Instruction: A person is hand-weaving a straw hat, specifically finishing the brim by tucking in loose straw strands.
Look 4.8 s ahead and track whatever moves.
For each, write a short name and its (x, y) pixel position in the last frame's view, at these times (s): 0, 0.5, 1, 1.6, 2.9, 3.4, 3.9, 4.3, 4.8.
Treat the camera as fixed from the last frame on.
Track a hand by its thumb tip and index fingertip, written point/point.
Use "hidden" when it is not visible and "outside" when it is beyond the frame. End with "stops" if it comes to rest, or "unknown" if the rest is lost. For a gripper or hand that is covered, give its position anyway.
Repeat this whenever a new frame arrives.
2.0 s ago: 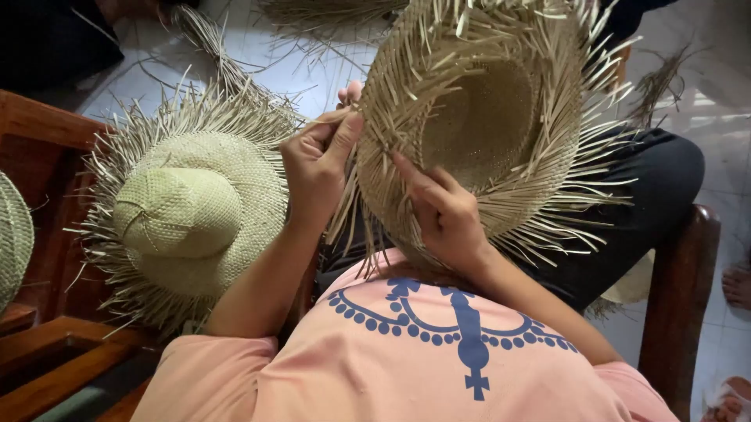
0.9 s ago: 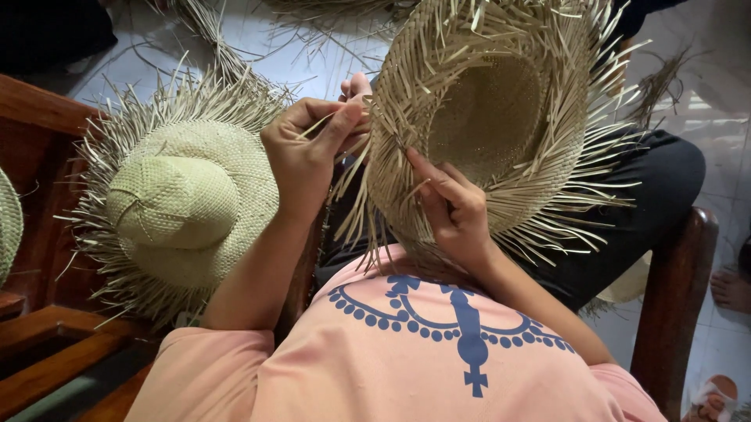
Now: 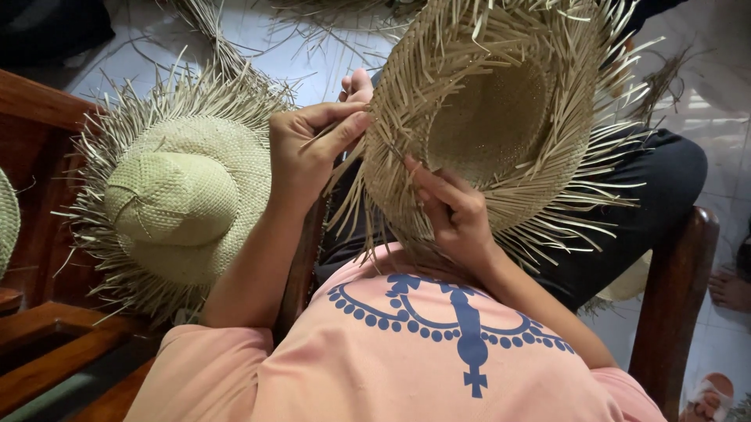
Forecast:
straw hat with partly finished brim: (481, 117) (483, 117) (484, 117) (484, 116) (490, 121) (491, 126) (486, 127) (470, 134) (469, 130)
small wooden-handled weaving tool: (406, 162) (409, 166) (412, 168) (480, 174) (480, 176) (481, 175) (485, 181) (481, 153) (465, 139)
left hand: (364, 111)/(364, 103) (369, 110)/(371, 106) (370, 115)/(376, 109) (360, 112)/(370, 109) (396, 62)/(404, 73) (392, 76)/(401, 75) (400, 89)/(410, 93) (397, 104)/(410, 106) (396, 113)/(405, 116)
right hand: (426, 190)/(415, 158) (429, 191)/(415, 163) (423, 193)/(418, 161) (453, 171)/(463, 177) (468, 192)/(493, 206) (462, 188)/(491, 206) (463, 186)/(488, 203) (452, 151)/(477, 184) (425, 136)/(437, 162)

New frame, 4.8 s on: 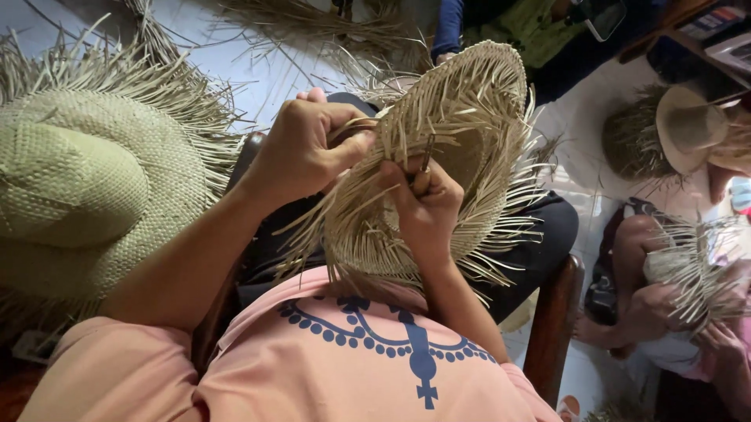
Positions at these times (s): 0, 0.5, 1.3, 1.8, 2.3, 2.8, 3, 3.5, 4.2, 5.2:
small wooden-handled weaving tool: (422, 173) (404, 174) (388, 169) (387, 168) (387, 170) (520, 166) (515, 143) (475, 143) (474, 120) (428, 174)
left hand: (366, 138)/(373, 143) (356, 136)/(361, 138) (366, 133)/(374, 138) (364, 132)/(372, 134) (365, 133)/(376, 134) (363, 146)/(371, 145) (360, 142)/(366, 146) (362, 143)/(373, 144) (359, 146)/(372, 143) (370, 131)/(375, 127)
right hand: (387, 165)/(395, 190) (404, 199)/(413, 166) (398, 199)/(390, 171) (393, 202)/(395, 172) (388, 203)/(394, 173) (479, 139)/(472, 148) (477, 119)/(488, 175) (434, 129)/(438, 119) (421, 128)/(428, 127) (390, 152)/(404, 146)

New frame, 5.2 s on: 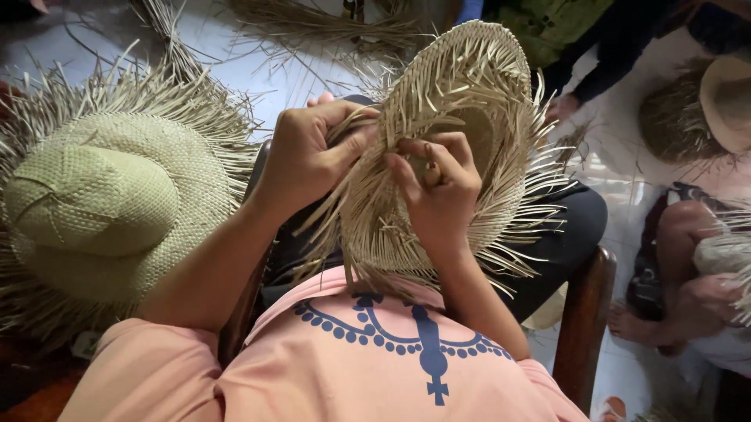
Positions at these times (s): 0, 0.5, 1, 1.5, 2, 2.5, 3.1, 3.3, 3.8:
small wooden-handled weaving tool: (432, 170) (436, 155) (399, 172) (396, 174) (391, 172) (389, 166) stops
left hand: (372, 131)/(377, 127) (372, 125)/(377, 129) (367, 131)/(369, 131) (371, 129)/(372, 130) (365, 129)/(367, 134) (371, 129)/(374, 133) (372, 116)/(384, 114) (366, 113)/(375, 127) (365, 111)/(369, 132)
right hand: (393, 150)/(407, 143) (401, 167)/(410, 140) (405, 203)/(413, 171) (408, 207)/(403, 175) (398, 205)/(400, 173) (394, 196)/(403, 164) (388, 192)/(389, 166) (384, 195)/(386, 172) (389, 196)/(391, 175)

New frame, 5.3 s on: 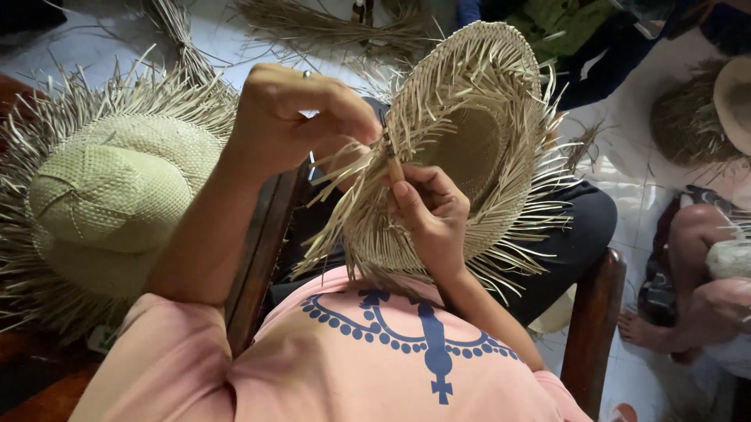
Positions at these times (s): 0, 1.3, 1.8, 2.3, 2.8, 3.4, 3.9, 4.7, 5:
small wooden-handled weaving tool: (393, 162) (395, 159) (393, 164) (383, 165) (385, 176) (388, 190) (387, 196) (388, 197) (396, 199)
left hand: (373, 128)/(375, 136) (385, 119)/(380, 108) (383, 120)/(377, 114) (365, 125)/(354, 161) (367, 119)/(373, 120) (366, 118)/(374, 111) (364, 117)/(374, 107) (373, 107)/(379, 110) (376, 117)/(376, 114)
right hand: (398, 187)/(397, 177) (403, 185)/(399, 176) (393, 190)/(402, 173) (381, 190)/(393, 166) (397, 195)/(385, 164) (402, 211)/(390, 178) (402, 219)/(390, 184) (398, 222)/(387, 187) (404, 219)/(391, 194)

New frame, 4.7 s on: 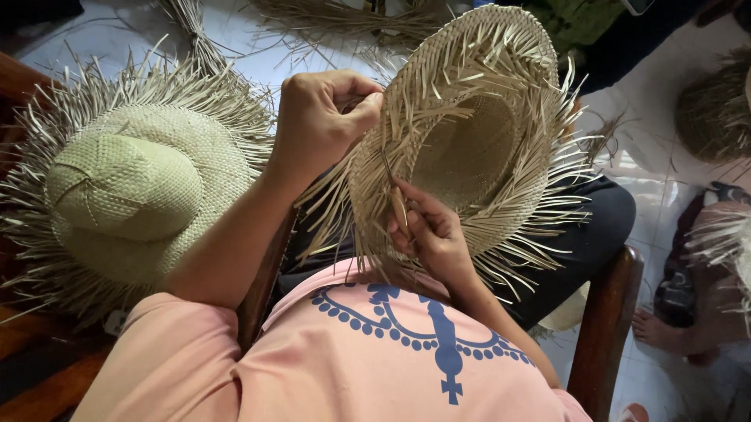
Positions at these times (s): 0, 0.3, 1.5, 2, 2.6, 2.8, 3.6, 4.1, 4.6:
small wooden-handled weaving tool: (395, 191) (404, 193) (420, 153) (397, 161) stops
left hand: (381, 98)/(387, 101) (384, 108)/(384, 105) (377, 124)/(383, 117) (378, 129)/(381, 109) (377, 131)/(384, 112) (377, 126)/(383, 111) (378, 127)/(381, 106) (381, 129)/(385, 116) (380, 130)/(386, 115)
right hand: (405, 217)/(395, 180) (411, 213)/(399, 188) (418, 182)/(427, 146) (402, 193)/(402, 167) (403, 193)/(402, 169) (402, 194)/(403, 169) (399, 195)/(405, 164) (400, 192)/(406, 165) (399, 187)/(403, 164)

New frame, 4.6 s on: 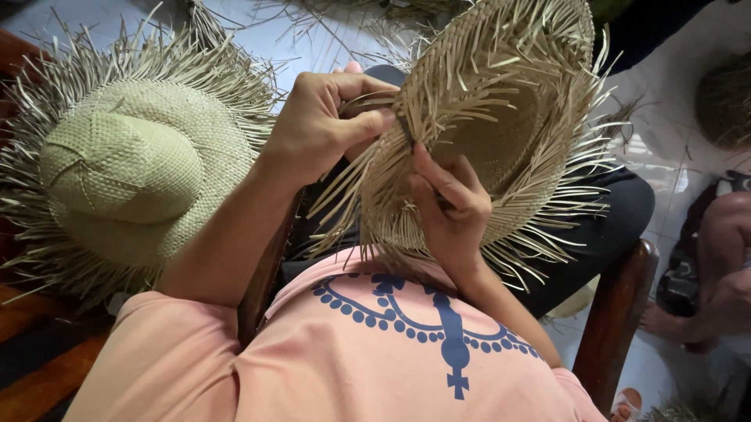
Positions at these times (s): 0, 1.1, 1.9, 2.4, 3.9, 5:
left hand: (395, 116)/(402, 98) (394, 107)/(406, 105) (372, 75)/(389, 77) (384, 120)/(395, 126) (396, 103)/(396, 108) (375, 101)/(323, 149)

